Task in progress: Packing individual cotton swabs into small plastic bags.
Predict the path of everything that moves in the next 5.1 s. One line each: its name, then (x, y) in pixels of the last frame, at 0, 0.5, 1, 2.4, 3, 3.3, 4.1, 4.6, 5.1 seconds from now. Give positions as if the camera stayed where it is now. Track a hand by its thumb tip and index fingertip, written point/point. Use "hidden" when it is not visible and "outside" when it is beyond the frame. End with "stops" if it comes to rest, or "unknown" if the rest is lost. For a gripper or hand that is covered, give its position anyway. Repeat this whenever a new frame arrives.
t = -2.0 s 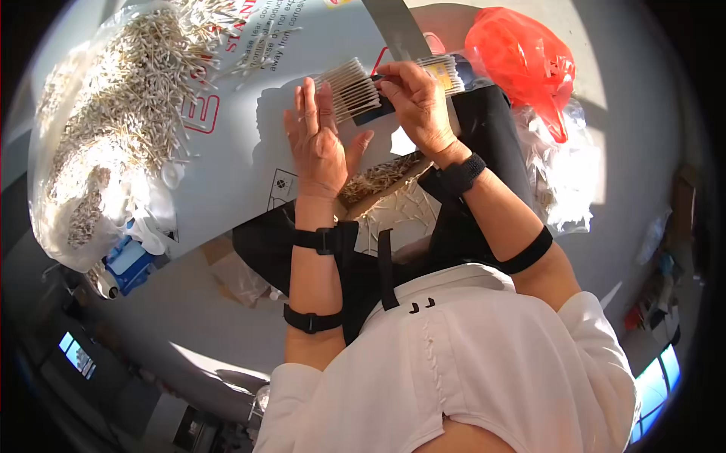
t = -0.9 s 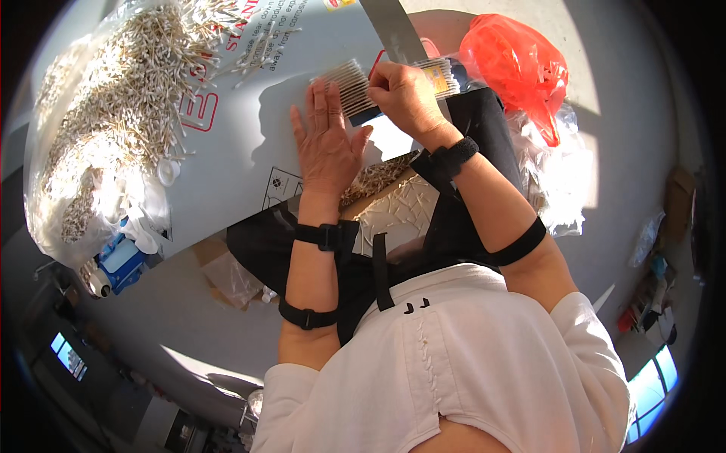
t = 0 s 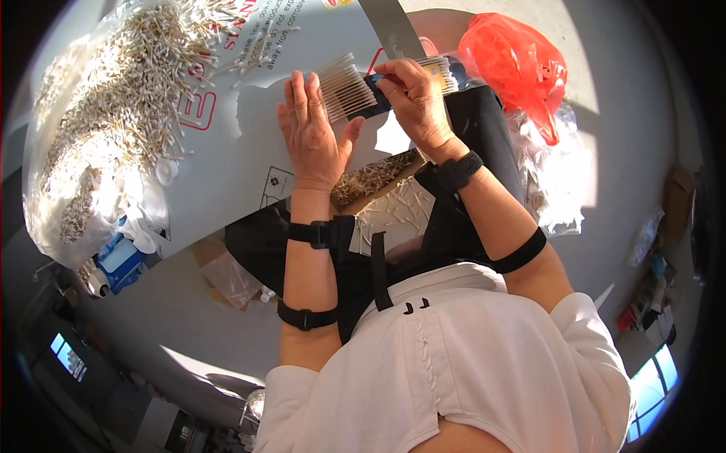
left hand: (357, 113)/(304, 74) (379, 127)/(328, 78) unknown
right hand: (381, 85)/(378, 77) (381, 99)/(378, 98) (374, 93)/(374, 90) (368, 78)/(365, 76) (366, 73)/(361, 68) (365, 74)/(361, 72) (386, 57)/(377, 45) (381, 66)/(366, 51) (371, 77)/(367, 67)

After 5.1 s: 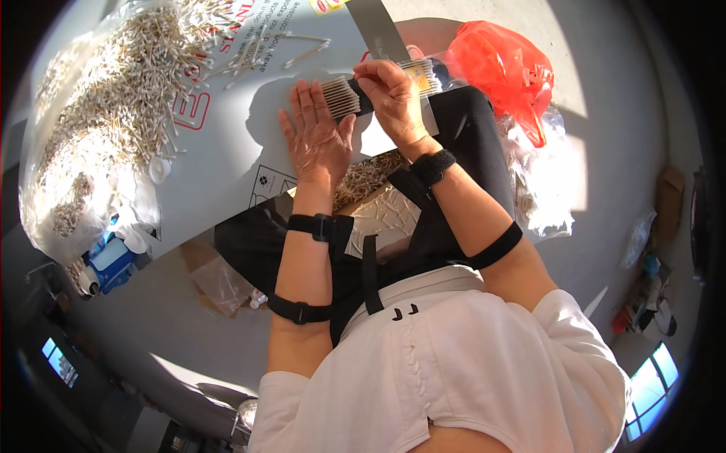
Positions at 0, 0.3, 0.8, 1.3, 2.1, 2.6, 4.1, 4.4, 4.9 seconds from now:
row of cotton swabs: (335, 100) (332, 101) (332, 97) (334, 98) (338, 103) (335, 101) (373, 89) stops
left hand: (350, 116)/(311, 82) (358, 119)/(312, 82) (371, 128)/(313, 81) (359, 120)/(316, 83) (359, 121)/(320, 84) (356, 120)/(317, 84) (398, 110)/(363, 72) (392, 106)/(361, 70) (394, 99)/(367, 68)
right hand: (358, 80)/(355, 70) (361, 113)/(365, 110) (422, 140)/(418, 134) (351, 81)/(355, 78) (349, 75)/(347, 73) (370, 117)/(356, 67) (400, 93)/(396, 56) stops

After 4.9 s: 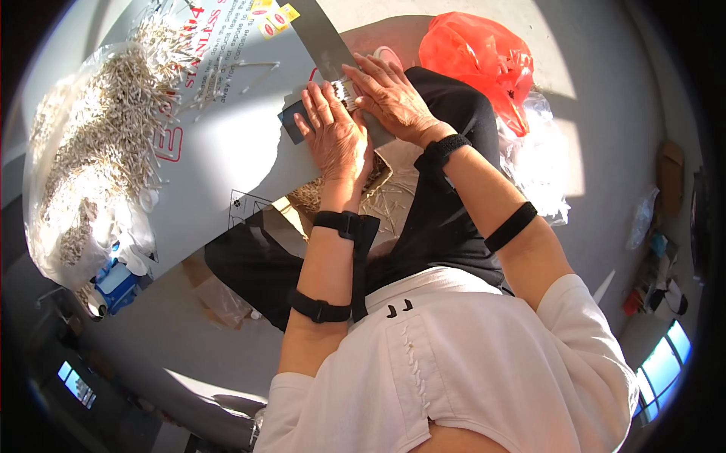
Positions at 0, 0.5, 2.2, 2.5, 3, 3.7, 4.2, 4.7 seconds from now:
row of cotton swabs: (334, 99) (336, 101) (357, 93) (353, 94) (352, 96) hidden hidden hidden
small clear plastic bag with yellow label: (363, 91) (365, 89) (364, 91) (360, 92) (360, 93) (379, 90) stops
single cotton swab: (256, 65) (256, 65) (256, 65) (256, 65) (256, 65) (258, 58) (272, 128) (276, 145)
left hand: (356, 109)/(324, 83) (312, 89)/(287, 75) (329, 80)/(316, 62) (326, 82)/(314, 64) (315, 82)/(312, 64) (265, 107)/(261, 106) (222, 118)/(211, 107) (250, 119)/(244, 115)
right hand: (355, 102)/(347, 66) (385, 61)/(374, 48) (378, 64)/(370, 77) (383, 61)/(375, 77) (376, 65)/(367, 76) (283, 68)/(291, 59) (285, 128)/(285, 117) (293, 145)/(292, 135)

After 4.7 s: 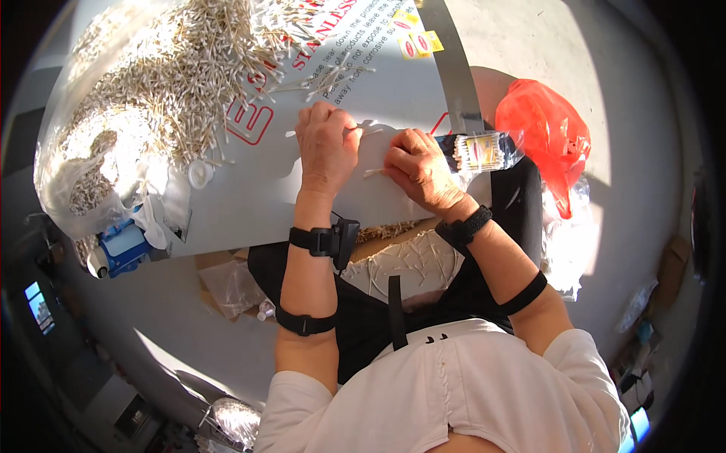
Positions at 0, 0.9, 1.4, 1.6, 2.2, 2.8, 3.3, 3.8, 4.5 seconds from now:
row of cotton swabs: (365, 129) (362, 131) (362, 131) (362, 131) (362, 131) (362, 131) (362, 131) (374, 144) (376, 154)
left hand: (348, 130)/(345, 123) (319, 93)/(319, 82) (340, 83)/(335, 80) (338, 111)/(335, 112) (294, 90)/(290, 80) (266, 93)/(255, 93) (333, 115)/(325, 116) (321, 146)/(333, 131) (317, 135)/(323, 131)
right hand: (389, 175)/(395, 165) (388, 176)/(394, 167) (387, 177)/(393, 168) (390, 176)/(397, 169) (389, 179)/(397, 171) (393, 177)/(398, 169) (390, 179)/(398, 171) (390, 160)/(394, 143) (384, 136)/(387, 133)

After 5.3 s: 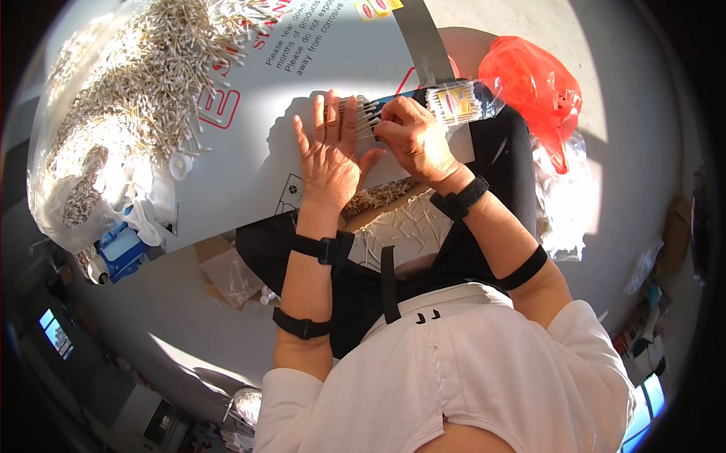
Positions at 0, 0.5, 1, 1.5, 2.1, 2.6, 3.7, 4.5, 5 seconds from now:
left hand: (383, 150)/(347, 98) (321, 110)/(296, 87) (357, 141)/(337, 107) (378, 143)/(340, 104) (379, 144)/(348, 101) (314, 110)/(290, 87) (368, 140)/(340, 106) (235, 69)/(231, 75) (285, 87)/(284, 88)
right hand: (387, 137)/(384, 135) (378, 100)/(376, 73) (385, 123)/(380, 114) (386, 115)/(387, 111) (387, 126)/(389, 125) (386, 100)/(380, 79) (360, 87)/(361, 85) (400, 192)/(402, 182) (399, 183)/(403, 175)

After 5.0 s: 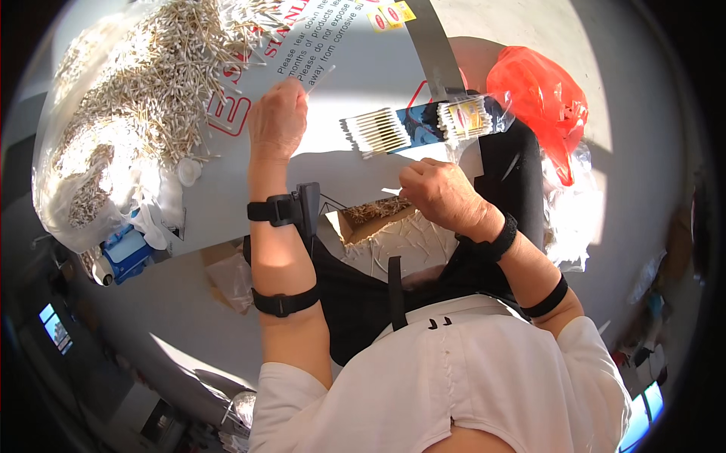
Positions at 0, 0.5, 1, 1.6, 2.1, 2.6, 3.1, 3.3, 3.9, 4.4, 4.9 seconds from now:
left hand: (297, 96)/(296, 97) (342, 108)/(342, 93) (338, 113)/(334, 87) (410, 169)/(365, 116) unknown
right hand: (409, 196)/(413, 188) (415, 144)/(407, 129) (398, 110)/(389, 86) (417, 147)/(414, 141) (411, 144)/(412, 142) (404, 133)/(406, 131) (403, 127)/(399, 121) (402, 127)/(403, 126) (399, 129)/(397, 117) (402, 137)/(389, 109) (405, 128)/(406, 125)

